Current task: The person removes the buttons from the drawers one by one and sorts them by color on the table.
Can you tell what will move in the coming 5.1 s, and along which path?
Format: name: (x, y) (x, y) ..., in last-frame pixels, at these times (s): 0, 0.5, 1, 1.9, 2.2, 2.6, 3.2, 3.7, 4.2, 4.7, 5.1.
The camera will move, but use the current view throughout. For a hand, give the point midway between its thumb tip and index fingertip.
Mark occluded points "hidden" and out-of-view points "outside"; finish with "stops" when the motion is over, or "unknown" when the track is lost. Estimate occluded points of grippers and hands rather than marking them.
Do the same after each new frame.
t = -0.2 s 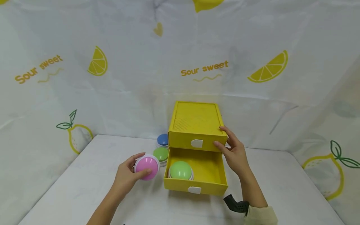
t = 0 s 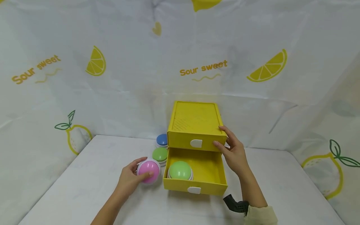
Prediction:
pink button with white base: (148, 171) (153, 177) (153, 178) (156, 177) stops
green button with white base: (180, 171) (180, 171) (180, 171) (180, 171) (180, 171) (182, 171) (185, 172) (185, 169) (175, 160) (139, 143) (134, 145)
left hand: (153, 166) (159, 171) (160, 175) (165, 161) (182, 163) (190, 171) (192, 172) (194, 170) (184, 158) (143, 138) (136, 139)

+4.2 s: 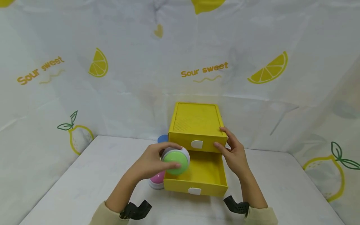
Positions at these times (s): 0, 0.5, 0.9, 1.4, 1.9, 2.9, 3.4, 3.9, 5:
green button with white base: (176, 161) (141, 143) (135, 146) (141, 155) stops
left hand: (185, 159) (145, 139) (137, 139) (143, 148) (142, 149) (142, 148) (157, 150) (178, 182) (196, 185)

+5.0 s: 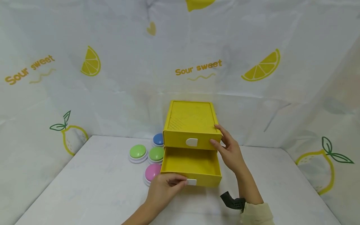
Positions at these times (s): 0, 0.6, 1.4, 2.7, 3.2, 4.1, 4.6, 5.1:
yellow drawer with white tab: (191, 168) (191, 161) (190, 154) stops
yellow drawer with white tab: hidden hidden (190, 167) (189, 178) (189, 186) stops
pink button with white base: hidden hidden hidden (199, 174) (200, 188) stops
blue button with white base: hidden hidden hidden (178, 170) (175, 182) (174, 180) stops
left hand: (192, 183) (192, 165) (191, 165) (193, 189) (192, 206) (208, 181) (210, 189) (208, 189)
right hand: (217, 133) (217, 133) (217, 133) (217, 133) (219, 133) (221, 140) stops

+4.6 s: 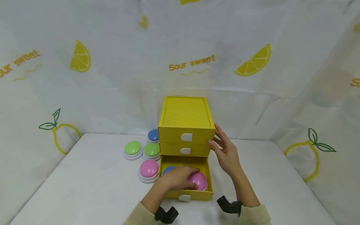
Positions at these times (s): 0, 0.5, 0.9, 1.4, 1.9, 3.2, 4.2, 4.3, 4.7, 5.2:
pink button with white base: (197, 182) (198, 182) (197, 181) (199, 181) (184, 170) (127, 165) (129, 169) stops
blue button with white base: (169, 171) (169, 171) (169, 171) (169, 171) (169, 171) (169, 171) (169, 171) (169, 171) (175, 180) (181, 173)
left hand: (205, 182) (204, 182) (203, 182) (206, 180) (190, 167) (129, 159) (138, 161) (151, 165) (178, 178) (184, 172)

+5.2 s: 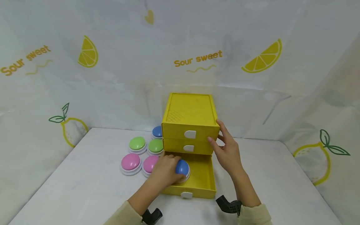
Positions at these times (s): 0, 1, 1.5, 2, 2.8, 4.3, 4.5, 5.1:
blue button with white base: (181, 170) (188, 173) (176, 164) (145, 138) (142, 129) stops
left hand: (187, 170) (195, 170) (183, 157) (147, 130) (143, 125) (151, 145) (161, 164) (185, 203)

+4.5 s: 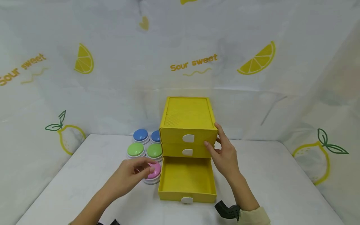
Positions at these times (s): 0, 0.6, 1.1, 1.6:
yellow drawer with white tab: (187, 181) (187, 181) (188, 178) (187, 170)
left hand: (159, 169) (185, 208) (188, 197) (188, 180)

